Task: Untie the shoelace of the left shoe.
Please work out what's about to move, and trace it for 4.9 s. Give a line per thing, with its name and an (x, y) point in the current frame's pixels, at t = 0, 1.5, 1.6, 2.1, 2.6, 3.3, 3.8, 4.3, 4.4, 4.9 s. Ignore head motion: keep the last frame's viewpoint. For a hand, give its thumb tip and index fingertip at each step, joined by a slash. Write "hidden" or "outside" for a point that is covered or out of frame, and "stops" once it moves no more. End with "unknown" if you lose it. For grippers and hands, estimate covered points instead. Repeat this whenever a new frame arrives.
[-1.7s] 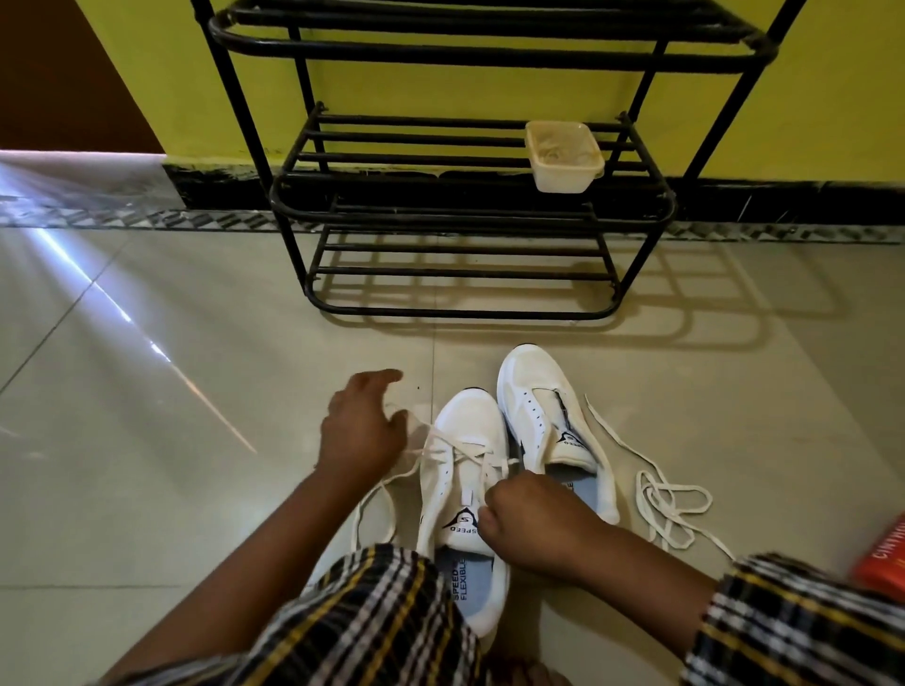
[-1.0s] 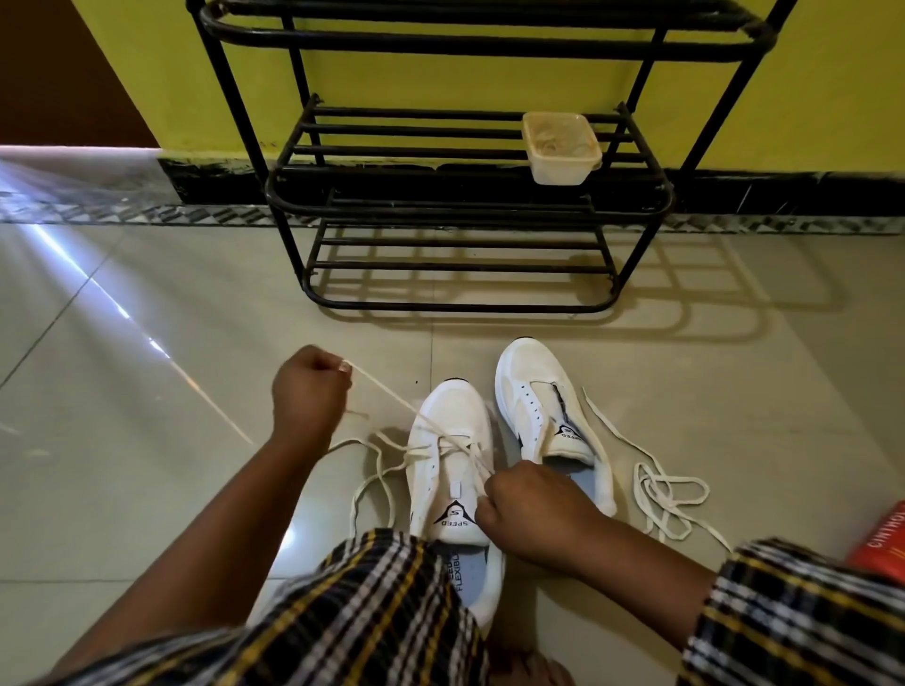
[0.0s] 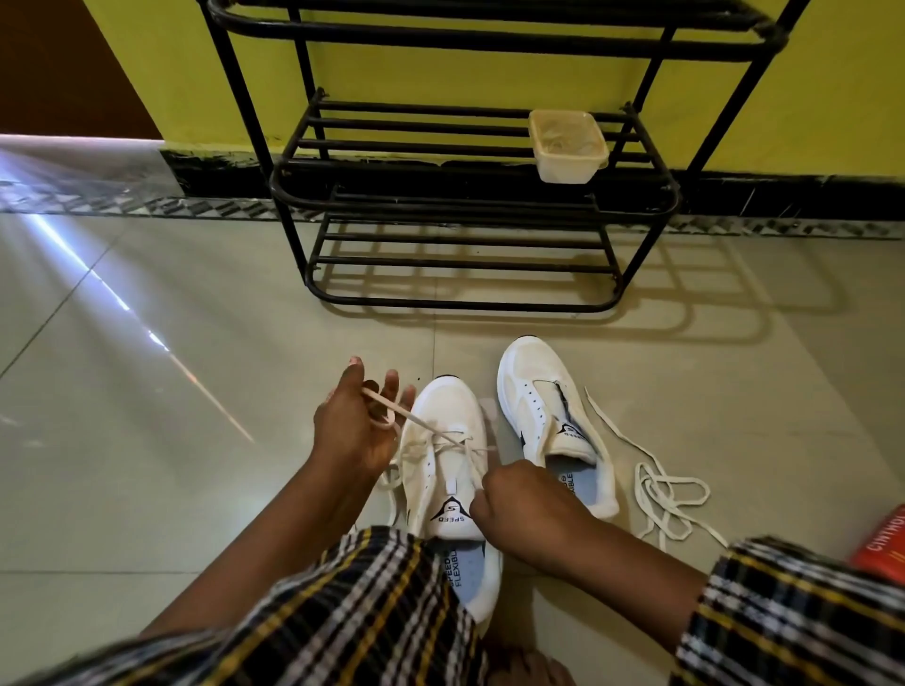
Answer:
white sneaker: (450, 495) (463, 512) stops
white shoelace: (413, 424) (392, 442) (392, 441) (392, 442) (398, 442) (392, 439) (436, 443) (419, 443) (427, 444) (428, 440)
left hand: (362, 359)/(366, 377) (429, 483)/(445, 453) (426, 490)/(445, 449) (430, 487)/(445, 454) (430, 488)/(439, 451) (428, 487)/(444, 450) (428, 490)/(440, 448) (434, 484)/(444, 453) stops
right hand: (468, 483)/(499, 503) (467, 470)/(453, 445) (462, 471)/(454, 444) (462, 428)/(451, 408) (498, 395)/(488, 386) (466, 434)/(458, 431) (521, 395)/(536, 372) (459, 442)/(468, 438) (485, 435)/(497, 429) (516, 394)/(528, 381)

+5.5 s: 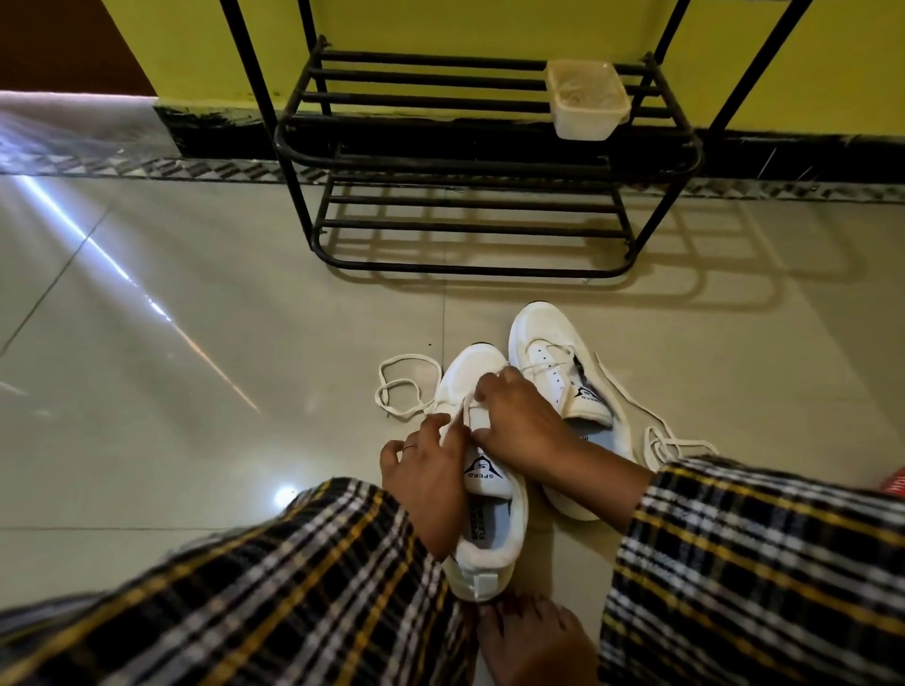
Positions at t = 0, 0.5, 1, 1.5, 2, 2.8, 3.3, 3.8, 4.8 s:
white shoelace: (436, 403) (458, 400) (442, 399) (482, 389) (523, 373) (523, 393) (572, 349) (516, 374) (573, 346)
left hand: (465, 475)/(463, 424) (457, 479)/(464, 440) (489, 469)/(467, 453) (488, 464)/(468, 423) (482, 471)/(470, 434) (488, 469)/(479, 415) (488, 478)/(478, 413) (485, 469)/(482, 416) (492, 476)/(485, 412)
right hand: (473, 421)/(477, 390) (545, 335)/(536, 352) (477, 411)/(476, 403) (495, 356)/(493, 362) (559, 297)/(567, 288) (553, 321)/(543, 316) (476, 388)/(470, 361) (554, 329)/(542, 319) (513, 363)/(500, 363)

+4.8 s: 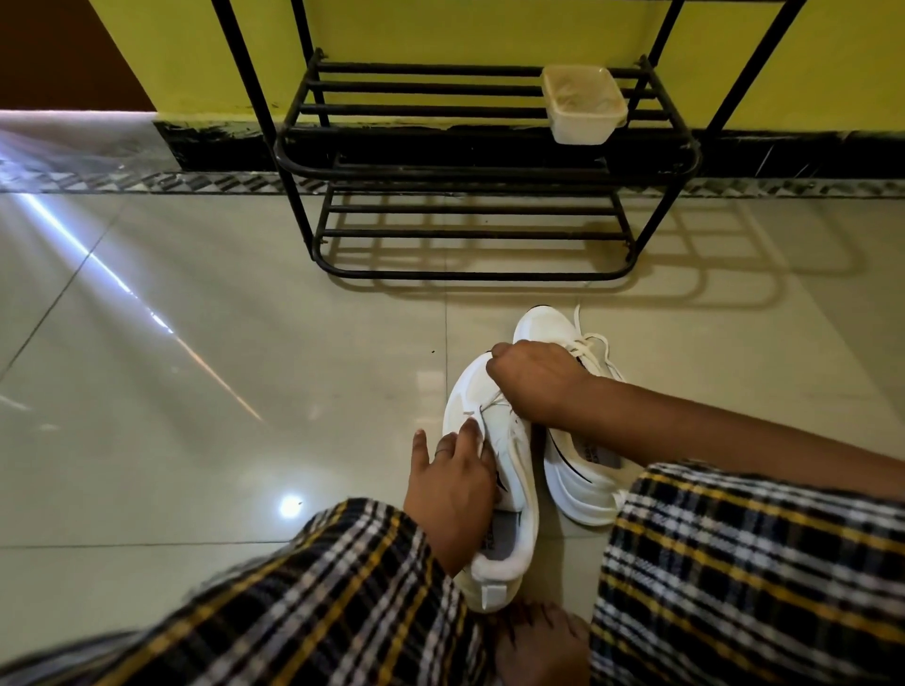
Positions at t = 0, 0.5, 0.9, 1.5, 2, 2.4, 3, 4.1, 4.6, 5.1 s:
white shoelace: (577, 351) (534, 373) (587, 341) (561, 309) (577, 353) (510, 368) (517, 345) (585, 356) (565, 357) (548, 358)
left hand: (499, 484)/(490, 419) (496, 476)/(484, 426) (493, 478)/(481, 424) (492, 479)/(481, 431) (496, 488)/(480, 426) (485, 483)/(478, 440) (475, 482)/(477, 438) (482, 487)/(481, 431) (483, 483)/(484, 434) (488, 491)/(485, 431)
right hand: (518, 369)/(504, 369) (523, 378)/(513, 360) (530, 371)/(524, 374) (582, 196)/(571, 205) (498, 391)/(496, 387) (509, 333)/(504, 340) (494, 343)/(495, 342) (513, 382)/(513, 390) (493, 371)/(491, 376) (531, 385)/(554, 318)

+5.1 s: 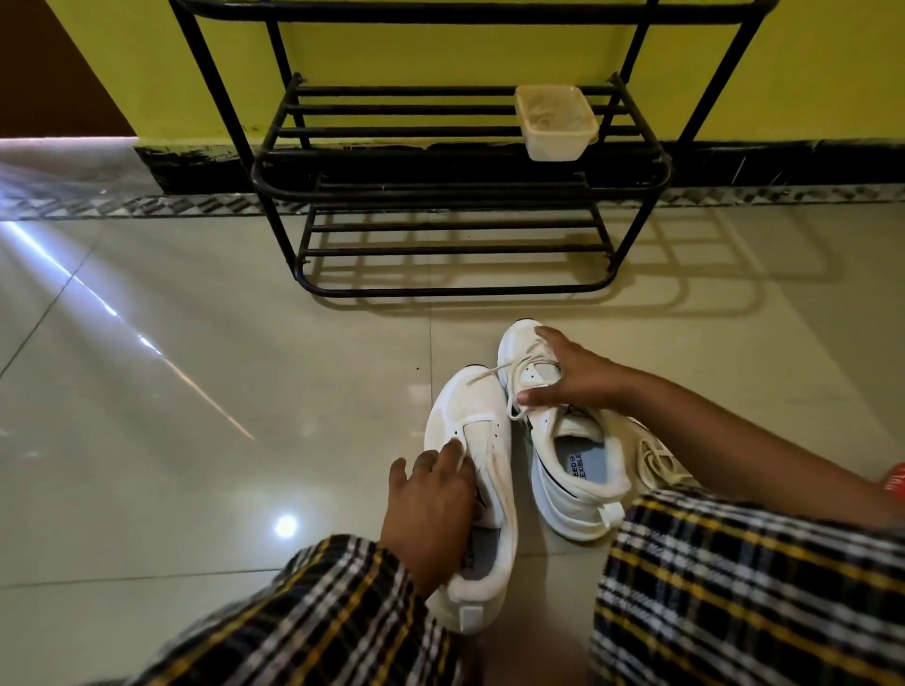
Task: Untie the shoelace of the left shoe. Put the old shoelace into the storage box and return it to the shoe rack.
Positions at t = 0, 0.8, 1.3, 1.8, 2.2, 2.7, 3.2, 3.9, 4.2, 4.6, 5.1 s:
white sneaker: (482, 489) (482, 489) (488, 488) (497, 467) (493, 466) (498, 470) (502, 469) (489, 454) (477, 422) (470, 378) (466, 378)
white sneaker: (563, 430) (563, 430) (563, 430) (563, 430) (563, 430) (563, 430) (563, 430) (563, 430) (556, 417) (541, 377) (546, 376)
white shoelace: (530, 372) (538, 365) (742, 274) (624, 363) (568, 361) (711, 367) (676, 460) (686, 463) stops
left hand: (474, 510)/(469, 448) (472, 504)/(469, 447) (484, 488)/(474, 449) (489, 481)/(483, 430) (489, 471)/(480, 421) (488, 477)/(482, 435) (493, 472)/(482, 441) (479, 450)/(478, 399) (477, 415)/(473, 376) (469, 374)/(465, 343) (520, 182)/(512, 140)
right hand: (514, 400)/(536, 331) (542, 358)/(556, 365) (772, 257)/(775, 264) (619, 358)/(621, 372) (576, 361)/(581, 368) (714, 362)/(716, 379) (672, 428)/(690, 460) (654, 435)/(664, 415) (585, 425)/(569, 369) (568, 383)/(555, 333) (585, 166)/(608, 92)

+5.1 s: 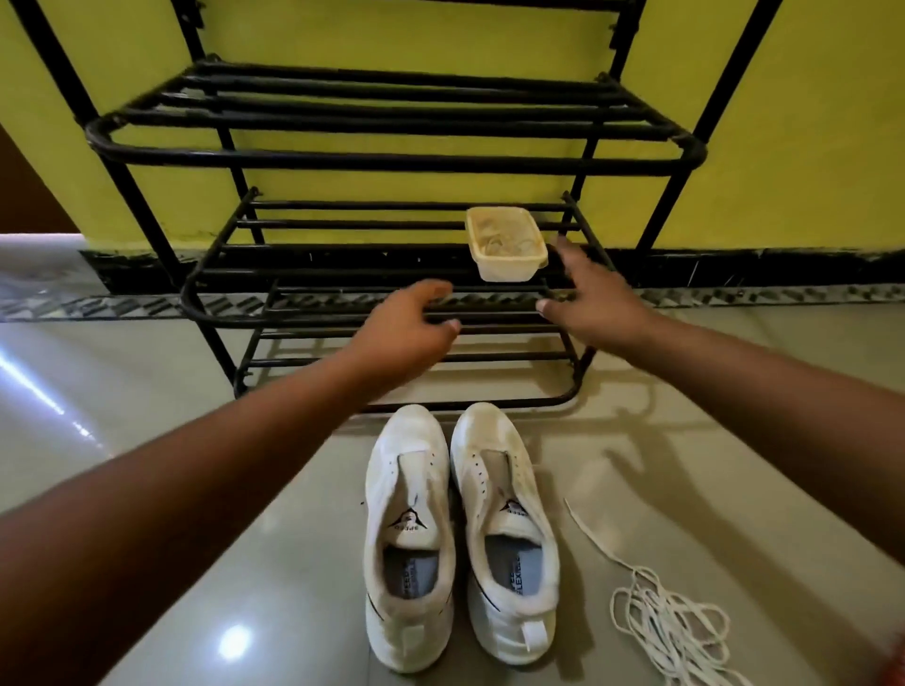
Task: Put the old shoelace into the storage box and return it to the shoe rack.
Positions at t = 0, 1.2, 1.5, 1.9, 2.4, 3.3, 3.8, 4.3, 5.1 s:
small white plastic box: (506, 250) outside outside outside outside outside outside outside outside
translucent yellow-rimmed lid: (506, 233) outside outside outside outside outside outside outside outside
left hand: (461, 321)/(454, 274) outside/(421, 602) outside outside outside outside outside outside/(351, 655) outside
right hand: (532, 299)/(551, 228) outside/(576, 662) outside outside outside outside outside outside outside

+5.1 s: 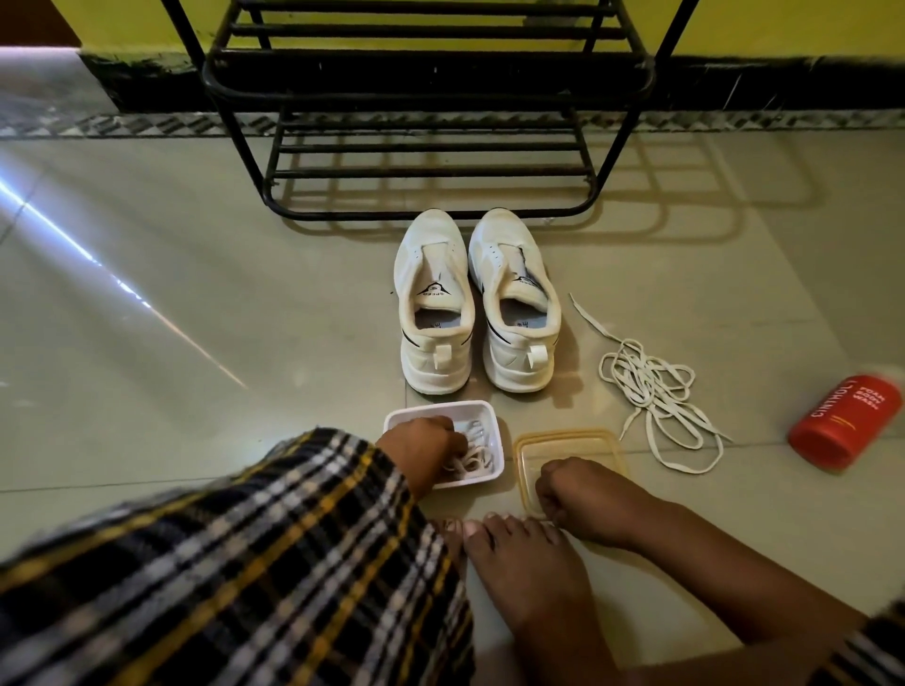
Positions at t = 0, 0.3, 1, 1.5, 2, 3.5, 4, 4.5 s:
white shoelace: (648, 382) (648, 382) (648, 382) (627, 370) (611, 349) (433, 481) (466, 482) (485, 474)
white shoelace: (663, 405) (663, 405) (663, 405) (636, 393) (615, 388) (432, 492) (467, 491) (491, 486)
small white plastic box: (447, 444) (447, 444) (447, 444) (451, 455) (461, 470) (456, 474) (470, 475) (474, 474)
bundle of off-white shoelaces: (467, 451) (399, 395) (315, 380) stops
left hand: (451, 456)/(468, 440) (381, 405)/(391, 387) (385, 423)/(367, 395) (408, 448)/(405, 410) (413, 465)/(419, 442) (440, 440)/(417, 401) (445, 461)/(457, 460) (471, 513)/(474, 505)
right hand: (551, 501)/(545, 509) (551, 503)/(549, 511) (563, 417)/(580, 424) (621, 402)/(646, 390) (602, 373)/(607, 379) (472, 478)/(459, 437) (504, 462)/(481, 442) (615, 532)/(568, 426)

